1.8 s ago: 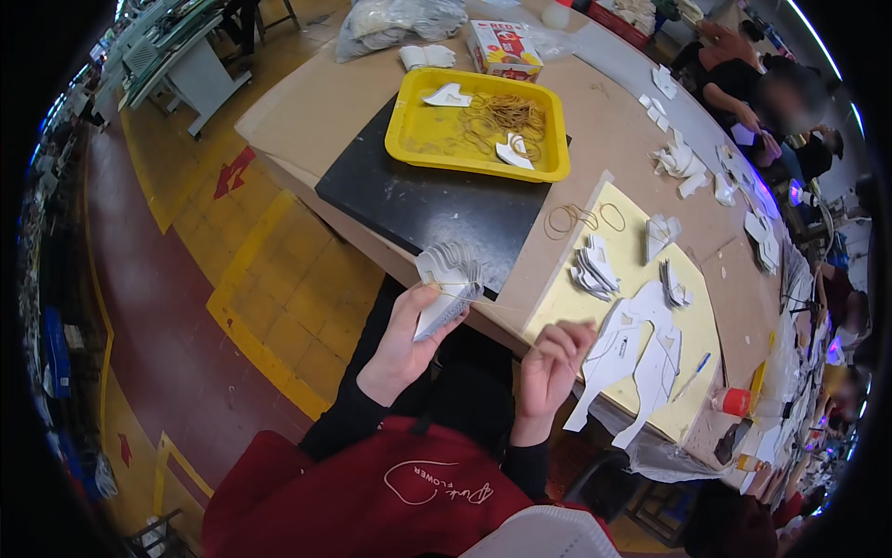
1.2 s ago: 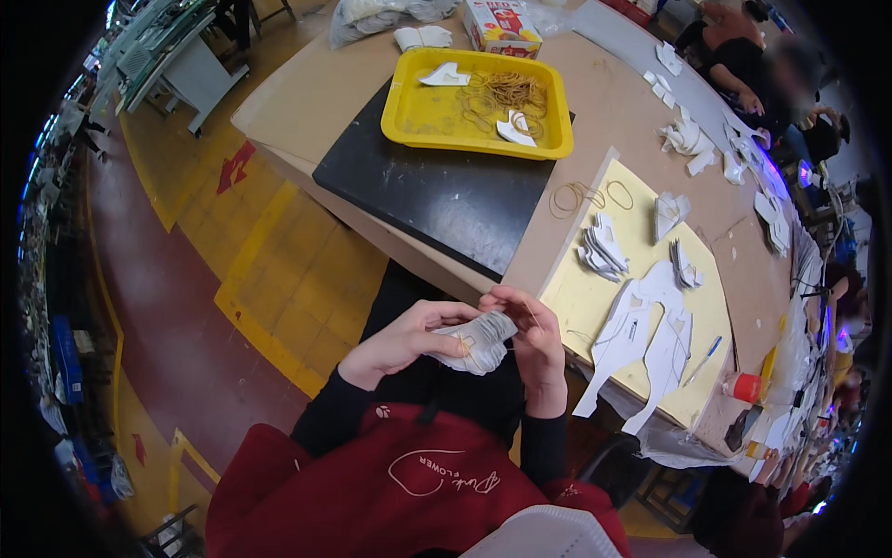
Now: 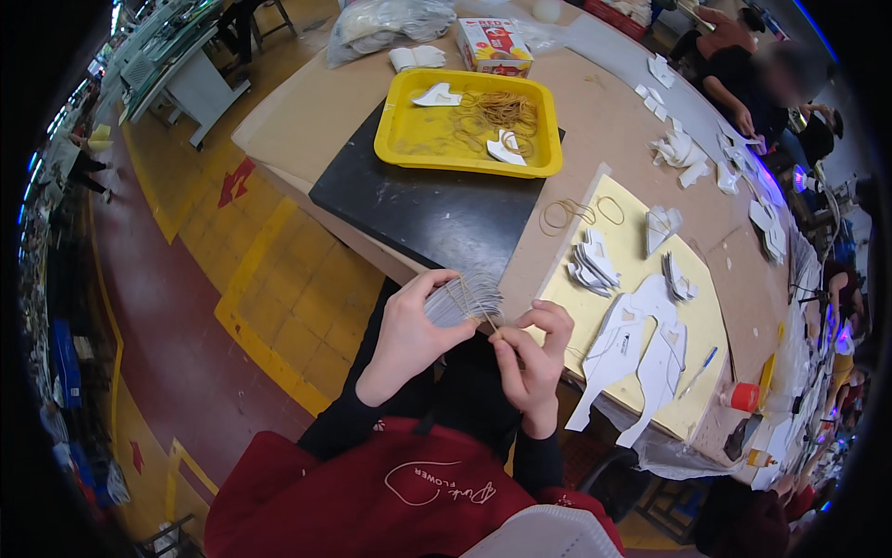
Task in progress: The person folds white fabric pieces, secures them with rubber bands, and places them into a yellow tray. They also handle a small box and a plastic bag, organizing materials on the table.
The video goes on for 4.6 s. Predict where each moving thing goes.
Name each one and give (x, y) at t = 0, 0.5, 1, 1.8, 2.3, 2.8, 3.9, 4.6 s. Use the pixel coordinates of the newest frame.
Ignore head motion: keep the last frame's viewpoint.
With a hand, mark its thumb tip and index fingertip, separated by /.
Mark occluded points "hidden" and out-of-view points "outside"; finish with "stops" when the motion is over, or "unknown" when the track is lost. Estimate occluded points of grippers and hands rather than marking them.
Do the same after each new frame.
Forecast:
thick bundle of white fabric pieces: (461, 300) (424, 271) (399, 256) (456, 234) (596, 215) (636, 181) (642, 196) (642, 196)
small white fabric piece with cutout: (436, 96) (436, 96) (436, 96) (436, 96) (436, 96) (436, 96) (453, 88) (483, 115)
small white fabric piece with cutout: (506, 148) (506, 148) (506, 148) (506, 148) (506, 148) (506, 148) (506, 148) (488, 126)
tan rubber band: (484, 314) (422, 280) (394, 242) (444, 236) hidden hidden hidden hidden
left hand: (469, 321)/(456, 279) (413, 278)/(430, 250) (386, 254)/(423, 235) (455, 256)/(446, 198) (590, 222)/(582, 180) (633, 177)/(623, 185) (452, 95)/(442, 88) (474, 116)/(484, 105)
right hand: (495, 342)/(499, 336) (520, 334)/(544, 314) (542, 309)/(542, 302) (509, 315)/(510, 309) (501, 315)/(502, 307) stops

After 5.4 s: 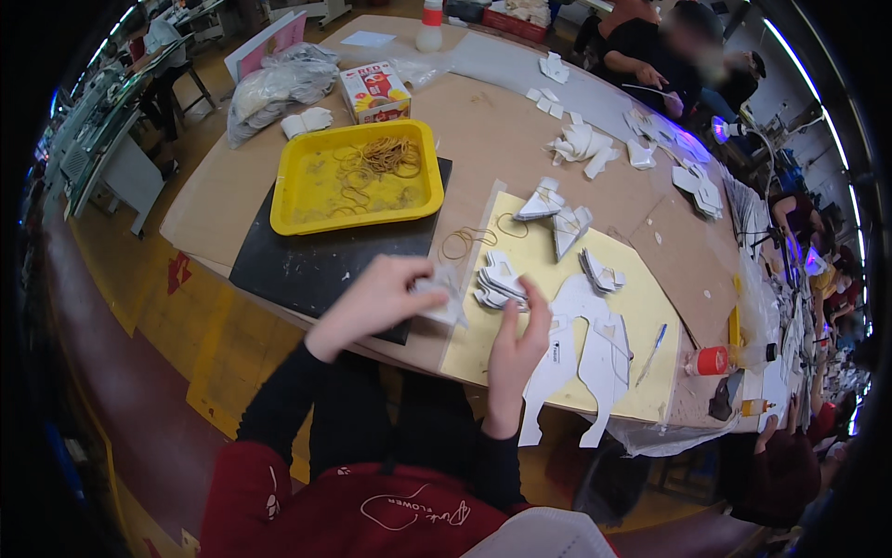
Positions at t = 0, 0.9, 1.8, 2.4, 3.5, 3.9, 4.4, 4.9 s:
stack of white fabric pieces: (500, 282) (490, 321) (429, 326) (426, 328) (413, 334) (418, 334) (417, 325) (381, 298)
small white fabric piece with cutout: (445, 303) (462, 284) stops
left hand: (440, 300)/(433, 286) (461, 329)/(474, 284) (392, 334)/(402, 312) (388, 342)/(388, 314) (401, 356)/(387, 320) (404, 355)/(393, 323) (407, 353)/(412, 333) (383, 297)/(378, 262)
right hand: (514, 302)/(524, 283) (491, 330)/(510, 310) (445, 332)/(438, 312) (443, 333)/(450, 311) (438, 341)/(454, 313) (447, 338)/(455, 314) (424, 341)/(421, 316) (397, 302)/(393, 274)

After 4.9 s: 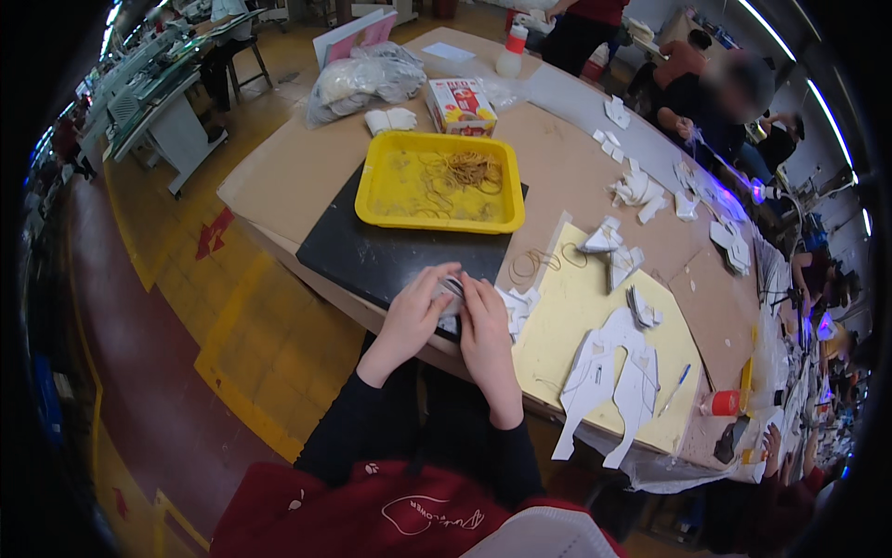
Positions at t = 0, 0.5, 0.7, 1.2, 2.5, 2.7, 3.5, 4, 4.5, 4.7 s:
stack of white fabric pieces: (450, 300) (465, 276) (463, 278) (466, 279) (430, 269) (426, 270) (405, 293) (394, 328) (440, 373) (463, 364)
tan rubber band: hidden hidden hidden (530, 267) hidden hidden hidden hidden (466, 385) (414, 413)
left hand: (453, 300)/(452, 266) (454, 282)/(464, 250) (448, 282)/(461, 257) (447, 284)/(459, 261) (421, 285)/(433, 236) (415, 280)/(423, 230) (390, 297)/(395, 274) (394, 332)/(397, 308) (435, 385)/(440, 356) (456, 366)/(457, 346)
right hand: (464, 306)/(464, 280) (522, 282)/(529, 281) (521, 280)/(528, 281) (560, 264)/(554, 262) (442, 294)/(450, 281) (438, 294)/(446, 277) (432, 329)/(432, 309) (471, 363)/(471, 332) (450, 409)/(488, 349) (413, 456)/(415, 405)

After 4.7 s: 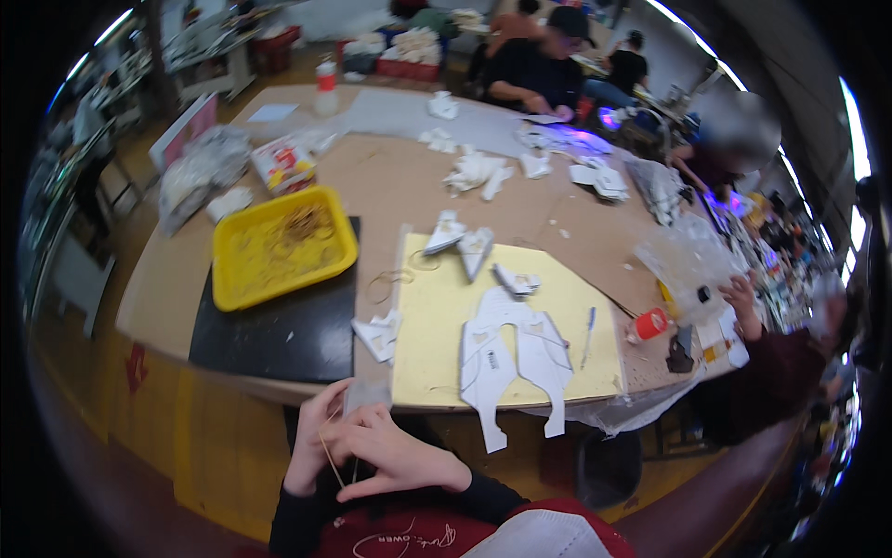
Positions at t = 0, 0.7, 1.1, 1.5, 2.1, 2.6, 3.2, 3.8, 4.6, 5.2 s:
stack of white fabric pieces: (365, 402) (383, 388) (354, 370) (340, 374) (370, 389) (371, 405) (291, 270) (248, 277) stops
thin bundle of white fabric pieces: (516, 280) (516, 280) (516, 280) (516, 280) (516, 280) (516, 280) (516, 280) (516, 280) (517, 277) (487, 232)
tan rubber band: (332, 460) (400, 402) (401, 393) (364, 389) (404, 389) (383, 401) (294, 267) (250, 276) (258, 275) (258, 275)
left hand: (359, 406)/(354, 387) (380, 393)/(374, 373) (348, 374)/(355, 359) (327, 382)/(346, 369) (368, 397)/(369, 376) (381, 408)/(377, 386) (274, 286)/(273, 270) (235, 282)/(224, 268) (313, 357)/(312, 353) (313, 358)/(314, 353)
right hand: (350, 499)/(328, 454) (384, 436)/(382, 424) (435, 375)/(411, 359) (410, 379)/(413, 421) (392, 397)/(393, 342) (384, 388)/(387, 381) (419, 355)/(417, 350) (393, 356)/(411, 324) (516, 292)/(526, 266) (485, 260)/(492, 219)

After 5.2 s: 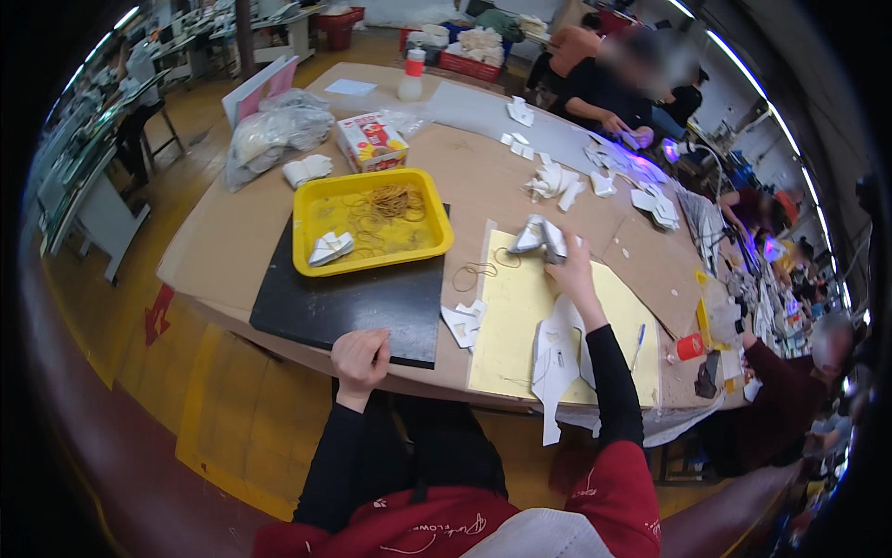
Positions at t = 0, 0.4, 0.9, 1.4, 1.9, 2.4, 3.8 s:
thick bundle of white fabric pieces: (527, 237) (527, 237) (527, 237) (527, 237) (534, 235) (369, 229) (372, 230)
banded bundle of white fabric pieces: (551, 244) (514, 203) (310, 212) (315, 226) stops
thin bundle of white fabric pieces: (556, 239) (533, 181) (320, 197) (331, 210) stops
blue ballpoint pen: (638, 346) (638, 346) (638, 346) (638, 346) (638, 346) (638, 346) (660, 335)
left hand: (383, 338)/(387, 333) (386, 340)/(387, 339) (390, 335)/(393, 333) (385, 338)/(387, 334) (392, 338)/(394, 336) (384, 341)/(389, 333) (458, 323)/(462, 315)
right hand: (549, 264)/(561, 227) (512, 218)/(522, 173) (313, 223)/(310, 190) (346, 241)/(331, 206) (529, 238)/(543, 208) (379, 232)/(382, 195) (655, 347)/(661, 336)

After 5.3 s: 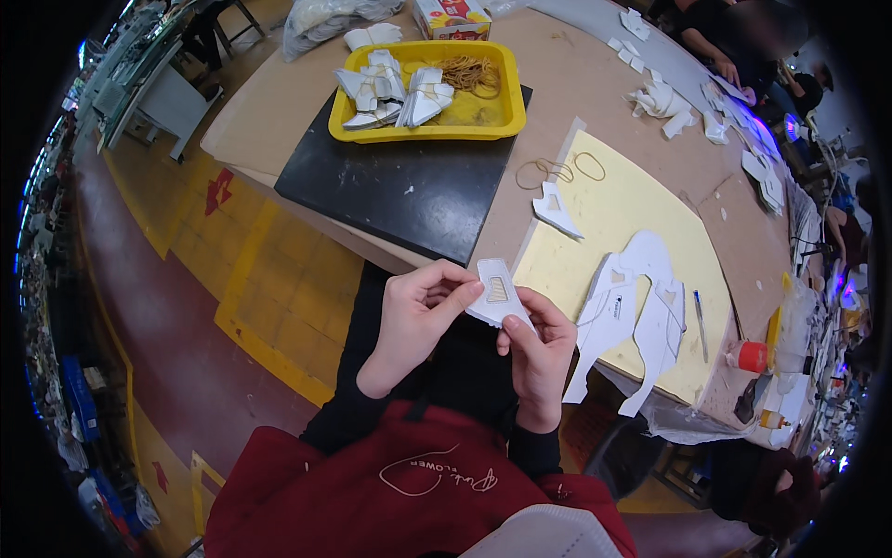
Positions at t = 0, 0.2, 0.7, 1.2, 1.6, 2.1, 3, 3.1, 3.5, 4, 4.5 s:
small white fabric piece with cutout: (498, 297) (509, 297) (495, 300) (479, 294) (471, 293) (448, 280) (432, 273) (433, 270) (454, 275) (461, 281) (509, 245)
small white fabric piece with cutout: (555, 209) (555, 209) (555, 209) (555, 209) (555, 209) (555, 209) (546, 218) (547, 220) (486, 273) (469, 276) (514, 243)
left hand: (473, 286)/(475, 276) (447, 265)/(454, 266) (460, 294)/(464, 297) (445, 289)/(456, 293) (442, 284)/(455, 289) (433, 282)/(434, 284) (414, 271)/(420, 276) (415, 270)/(422, 275) (436, 281)/(449, 267) (455, 290)/(456, 270) (419, 271)/(425, 262)
right hand: (509, 319)/(512, 286) (519, 318)/(524, 286) (508, 321)/(514, 289) (499, 320)/(501, 287) (494, 319)/(494, 287) (496, 310)/(488, 298) (553, 230)/(567, 222) (551, 231)/(564, 224) (508, 287)/(513, 266) (475, 289)/(480, 271) (531, 278)/(536, 261)

